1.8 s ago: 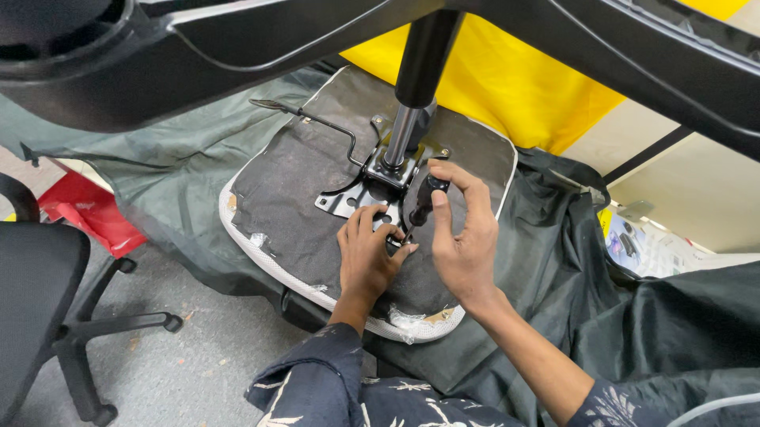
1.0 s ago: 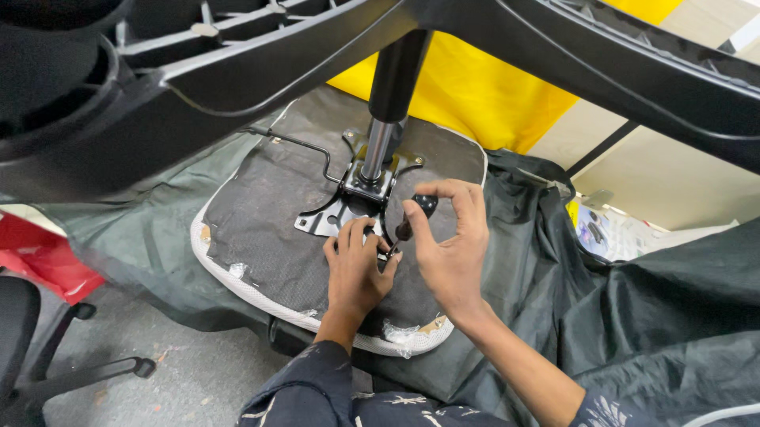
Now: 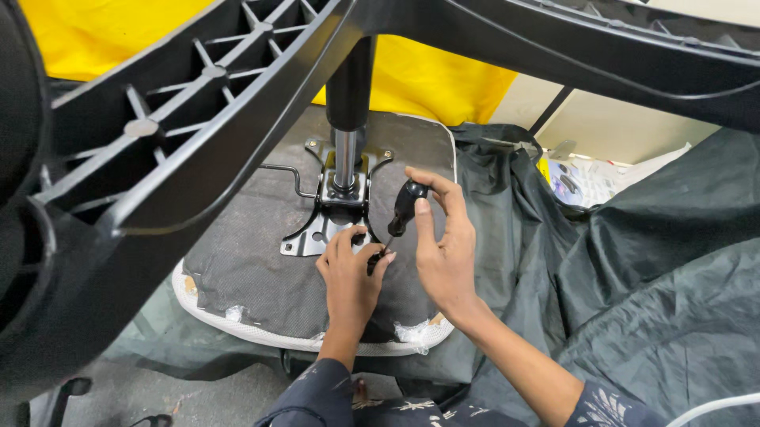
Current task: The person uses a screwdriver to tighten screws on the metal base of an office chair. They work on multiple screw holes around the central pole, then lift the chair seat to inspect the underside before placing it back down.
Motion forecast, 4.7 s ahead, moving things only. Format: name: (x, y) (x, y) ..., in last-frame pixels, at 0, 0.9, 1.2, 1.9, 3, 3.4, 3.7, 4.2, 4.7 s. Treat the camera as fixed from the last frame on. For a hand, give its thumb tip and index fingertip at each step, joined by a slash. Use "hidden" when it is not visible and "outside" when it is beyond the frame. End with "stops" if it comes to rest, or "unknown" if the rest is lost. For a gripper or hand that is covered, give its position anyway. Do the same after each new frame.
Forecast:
black-handled screwdriver: (399, 221) (391, 225) (388, 227) (390, 222) (381, 223) (381, 226) (394, 220) (390, 225) (402, 218)
right hand: (417, 201)/(419, 178) (394, 207)/(404, 178) (394, 204)/(398, 189) (401, 201)/(401, 175) (387, 211)/(385, 182) (376, 210)/(384, 192) (410, 198)/(407, 178) (388, 207)/(408, 185) (415, 194)/(428, 169)

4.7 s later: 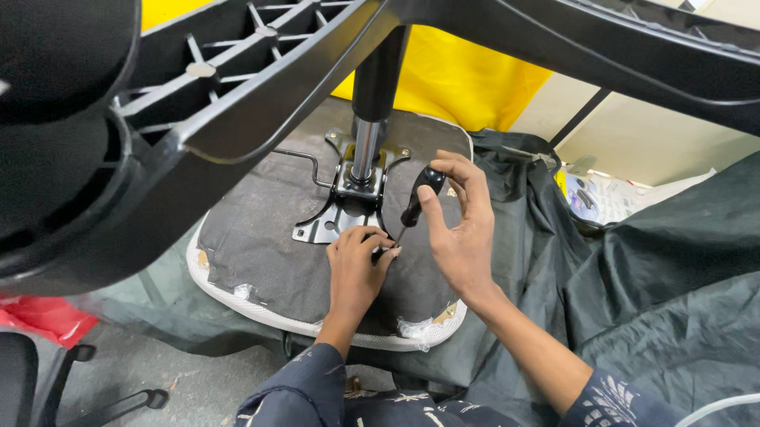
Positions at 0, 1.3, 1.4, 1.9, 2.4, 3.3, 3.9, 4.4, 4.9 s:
black-handled screwdriver: (412, 212) (420, 223) (422, 216) (412, 222) (408, 226) (403, 229) (409, 218) stops
right hand: (427, 189)/(440, 166) (418, 200)/(435, 184) (429, 199)/(439, 179) (418, 207)/(426, 186) (411, 205)/(420, 188) (402, 203)/(414, 185) (429, 197)/(432, 175) (412, 192)/(418, 177) (409, 199)/(427, 183)

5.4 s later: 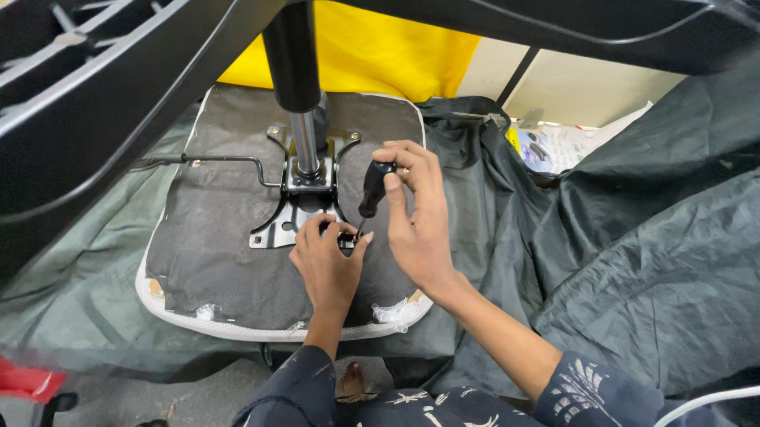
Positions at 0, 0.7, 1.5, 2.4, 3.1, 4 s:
right hand: (391, 176)/(385, 157) (359, 182)/(368, 161) (357, 174)/(373, 149) (369, 174)/(377, 145) (368, 169)/(366, 145) (355, 183)/(367, 147)

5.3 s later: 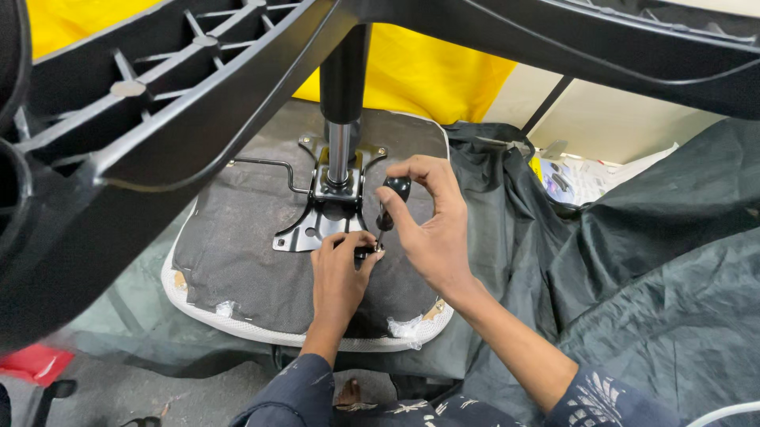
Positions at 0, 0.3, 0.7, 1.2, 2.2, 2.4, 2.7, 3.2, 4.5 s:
black-handled screwdriver: (386, 217) (389, 218) (391, 214) (396, 215) (394, 218) (390, 220) (396, 214) (378, 219) (371, 219)
right hand: (385, 194)/(398, 167) (392, 189)/(403, 172) (400, 186)/(405, 169) (407, 180)/(401, 162) (397, 195)/(394, 175) (387, 197)/(393, 176) (404, 196)/(404, 173) (380, 203)/(384, 182) (380, 199)/(379, 180)

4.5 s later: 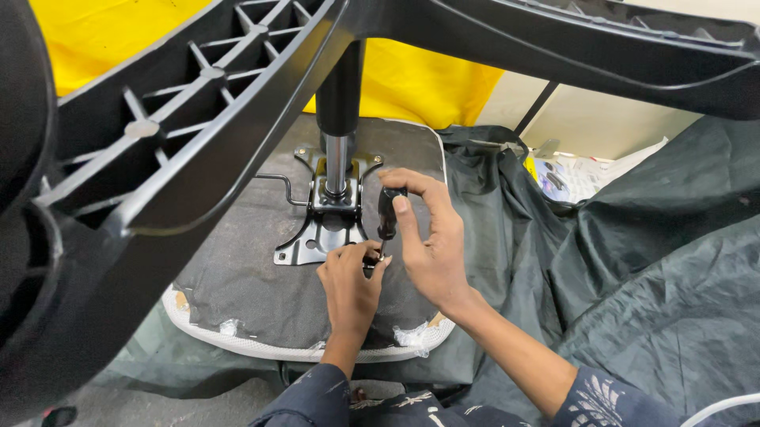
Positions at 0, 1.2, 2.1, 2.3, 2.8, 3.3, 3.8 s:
black-handled screwdriver: (387, 225) (403, 222) (396, 225) stops
right hand: (395, 205)/(394, 187) (405, 202)/(417, 178) (393, 199)/(404, 175) (399, 203)/(407, 180) (390, 202)/(405, 180) (399, 199)/(411, 171) (398, 202)/(409, 181)

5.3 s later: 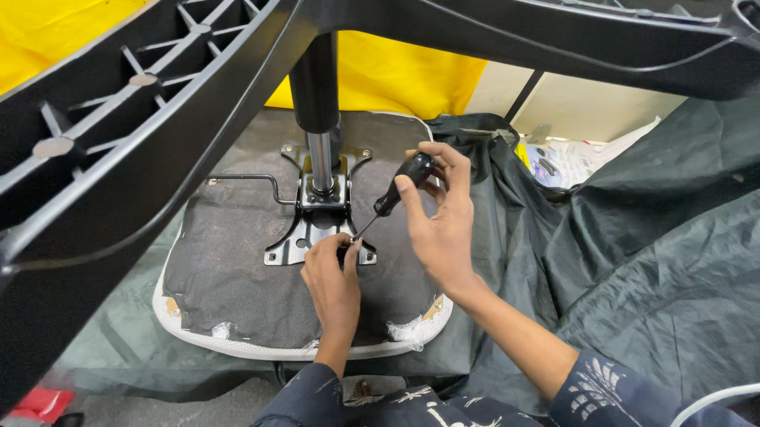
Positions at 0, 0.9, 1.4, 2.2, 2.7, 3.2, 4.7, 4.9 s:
black-handled screwdriver: (387, 202) (383, 242) (387, 256) (348, 284) (273, 278) (226, 255) (94, 219) (95, 216)
silver screw: (355, 240) (314, 248) (317, 287) (190, 348) (61, 341) outside (30, 168) (25, 158)
left hand: (357, 246)/(346, 239) (319, 254)/(312, 248) (322, 291)/(314, 289) (201, 338)/(197, 332) (83, 341)/(66, 325) (9, 271)/outside (32, 181)/(22, 165) (22, 193)/(21, 179)
right hand: (401, 179)/(427, 148) (403, 264)/(420, 245) (408, 282)/(424, 259) (363, 322)/(378, 292) (288, 307)/(309, 287) (235, 287)/(249, 281) (88, 238)/(102, 243) (89, 236)/(103, 242)

